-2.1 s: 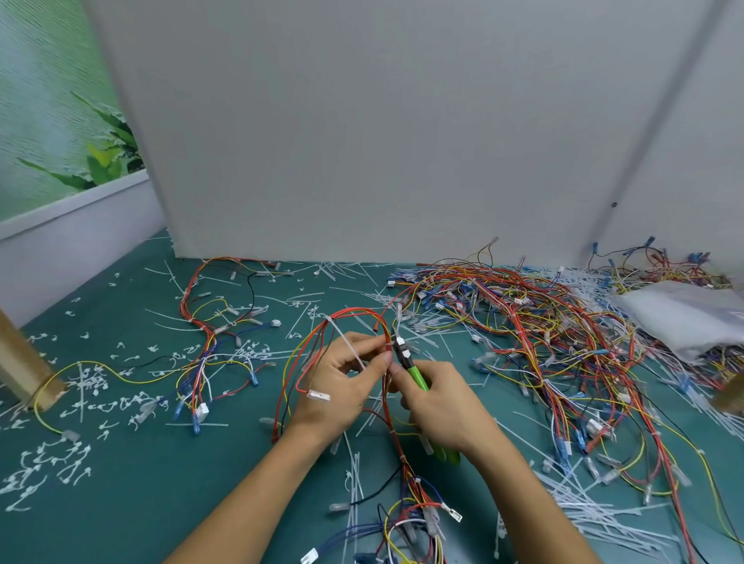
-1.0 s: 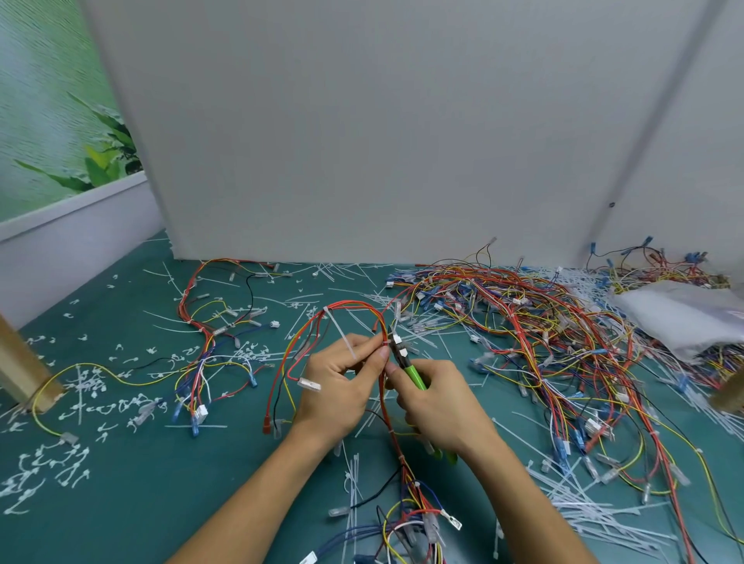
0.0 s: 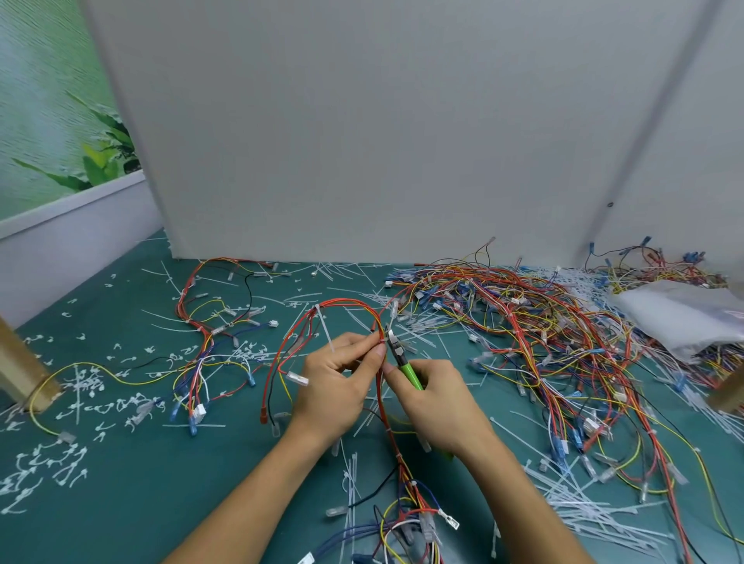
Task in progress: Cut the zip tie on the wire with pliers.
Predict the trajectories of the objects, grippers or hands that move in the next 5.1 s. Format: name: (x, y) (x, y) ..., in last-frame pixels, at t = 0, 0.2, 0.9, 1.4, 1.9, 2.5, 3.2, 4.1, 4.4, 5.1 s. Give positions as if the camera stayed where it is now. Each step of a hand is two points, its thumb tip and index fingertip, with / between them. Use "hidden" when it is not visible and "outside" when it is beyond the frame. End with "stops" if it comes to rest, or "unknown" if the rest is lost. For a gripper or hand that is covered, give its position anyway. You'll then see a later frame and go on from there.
left hand: (381, 349)/(387, 332) (380, 349)/(389, 334) (380, 347)/(386, 331) (380, 347)/(386, 333) (370, 341)/(377, 326) (369, 340)/(374, 324) (369, 340)/(373, 327) (367, 340)/(367, 332) (367, 340)/(365, 336) (365, 338)/(362, 336)
right hand: (384, 361)/(412, 399) (384, 363)/(404, 399) (384, 363)/(403, 395) (385, 362)/(405, 397) (382, 378)/(390, 371) (382, 364)/(386, 389) (382, 365)/(397, 385) (382, 370)/(387, 373) (381, 374)/(384, 373) (380, 375)/(383, 372)

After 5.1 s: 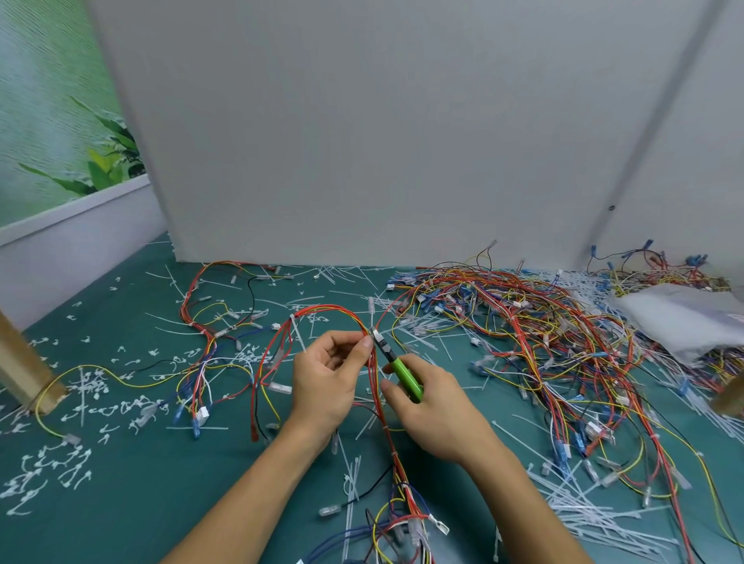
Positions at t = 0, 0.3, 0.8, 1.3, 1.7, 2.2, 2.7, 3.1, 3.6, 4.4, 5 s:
right hand: (382, 378)/(385, 375) (383, 375)/(386, 377) (385, 374)/(392, 389) (383, 376)/(388, 385) (377, 381)/(385, 383) (376, 383)/(385, 383) (387, 377)/(390, 386) (387, 375)/(388, 384) (388, 377)/(387, 386) (387, 375)/(395, 385) (385, 374)/(392, 380)

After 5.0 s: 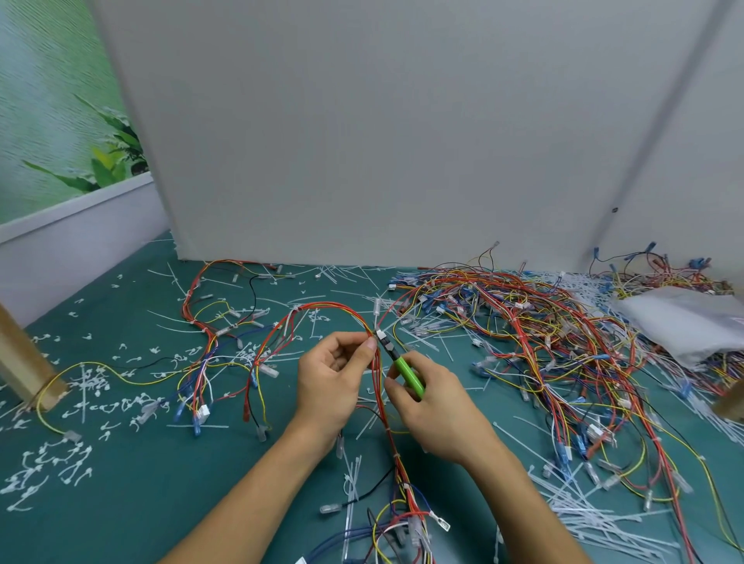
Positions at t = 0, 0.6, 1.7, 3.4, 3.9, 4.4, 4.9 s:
green-handled cutting pliers: (402, 366) (401, 368) (438, 336) (397, 358) (416, 347) (421, 346) (436, 339)
red and yellow wire harness: (378, 387) (375, 387) (391, 396) (382, 375) (396, 396) (397, 404) (387, 408)
left hand: (371, 344)/(369, 340) (367, 341)/(366, 337) (396, 366)/(406, 357) unknown
right hand: (387, 375)/(393, 380) (389, 375)/(394, 384) (401, 354)/(414, 339) (374, 368)/(376, 350) (395, 353)/(401, 364) (401, 352)/(408, 366) (413, 343)/(420, 360)

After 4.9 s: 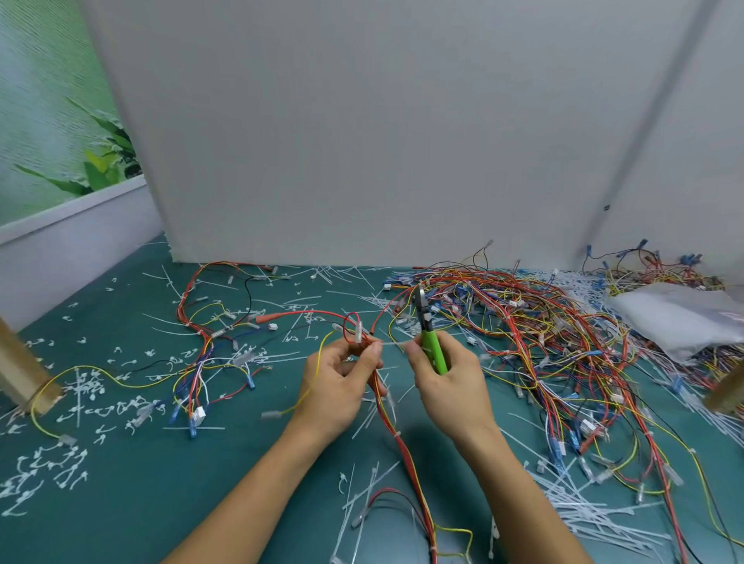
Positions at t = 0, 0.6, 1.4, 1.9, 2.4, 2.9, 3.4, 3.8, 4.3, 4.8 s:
green-handled cutting pliers: (430, 337) (441, 339) (458, 336) (462, 333) (483, 330) (400, 358) (407, 356) (407, 356) (433, 344) (410, 359)
red and yellow wire harness: (382, 407) (379, 412) (389, 412) (384, 411) (363, 404) (354, 404) stops
left hand: (376, 346)/(377, 356) (379, 357)/(379, 359) (395, 357)/(394, 357) (390, 353)/(393, 356) (362, 334)/(368, 342) (350, 326)/(355, 335) (358, 330)/(363, 333) stops
right hand: (407, 342)/(414, 358) (419, 342)/(419, 352) (434, 333)/(431, 342) (440, 329)/(438, 341) (461, 325)/(456, 336) (396, 382)/(397, 358) (392, 373)/(396, 358) (391, 367)/(394, 367) (419, 358)/(412, 358) (401, 379)/(400, 368)

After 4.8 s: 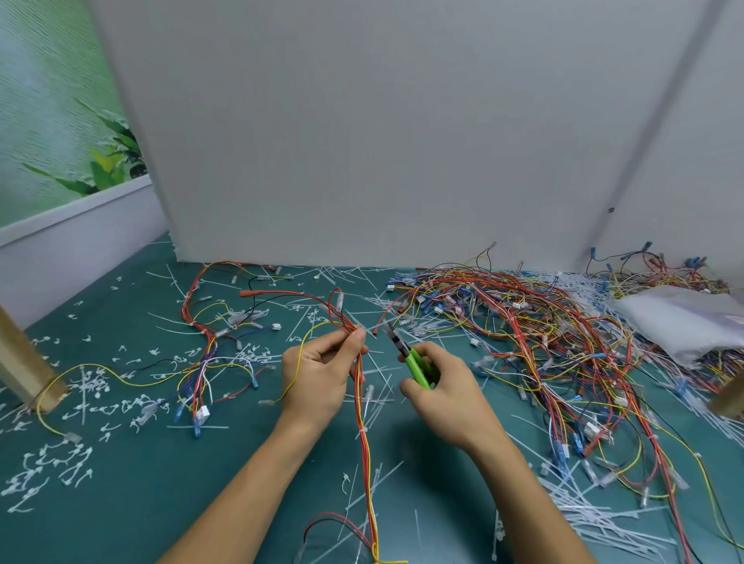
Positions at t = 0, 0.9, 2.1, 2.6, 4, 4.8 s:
green-handled cutting pliers: (414, 361) (420, 354) (415, 357) (420, 360) (415, 362) (434, 353)
left hand: (359, 329)/(365, 334) (358, 330)/(364, 335) (363, 332)/(371, 338) (366, 334)/(372, 340) (365, 332)/(375, 338) (371, 335)/(379, 342)
right hand: (405, 380)/(404, 369) (412, 367)/(405, 364) (407, 374)/(398, 374) (411, 372)/(402, 367) (408, 379)/(401, 372) (417, 366)/(405, 362)

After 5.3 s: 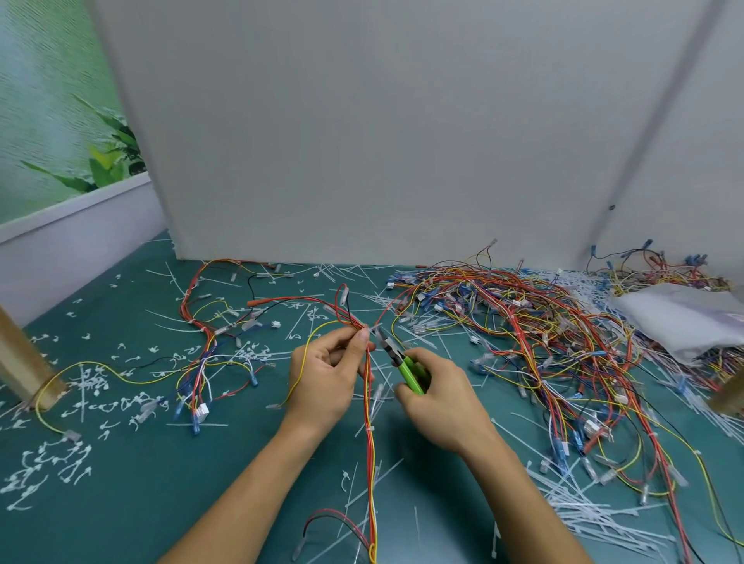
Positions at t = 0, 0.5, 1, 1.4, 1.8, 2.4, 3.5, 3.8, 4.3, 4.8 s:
left hand: (364, 332)/(372, 334) (366, 332)/(374, 337) (361, 329)/(370, 337) (369, 334)/(379, 340) (369, 334)/(379, 336) (374, 338)/(382, 337) (381, 348)/(387, 343) (381, 348)/(385, 342) stops
right hand: (400, 383)/(399, 373) (393, 364)/(399, 375) (398, 380)/(393, 366) (399, 374)/(387, 374) (407, 378)/(397, 368) (390, 378)/(388, 383) (385, 376)/(384, 386) (384, 377)/(381, 386) (385, 378)/(382, 393) (382, 378)/(386, 396)

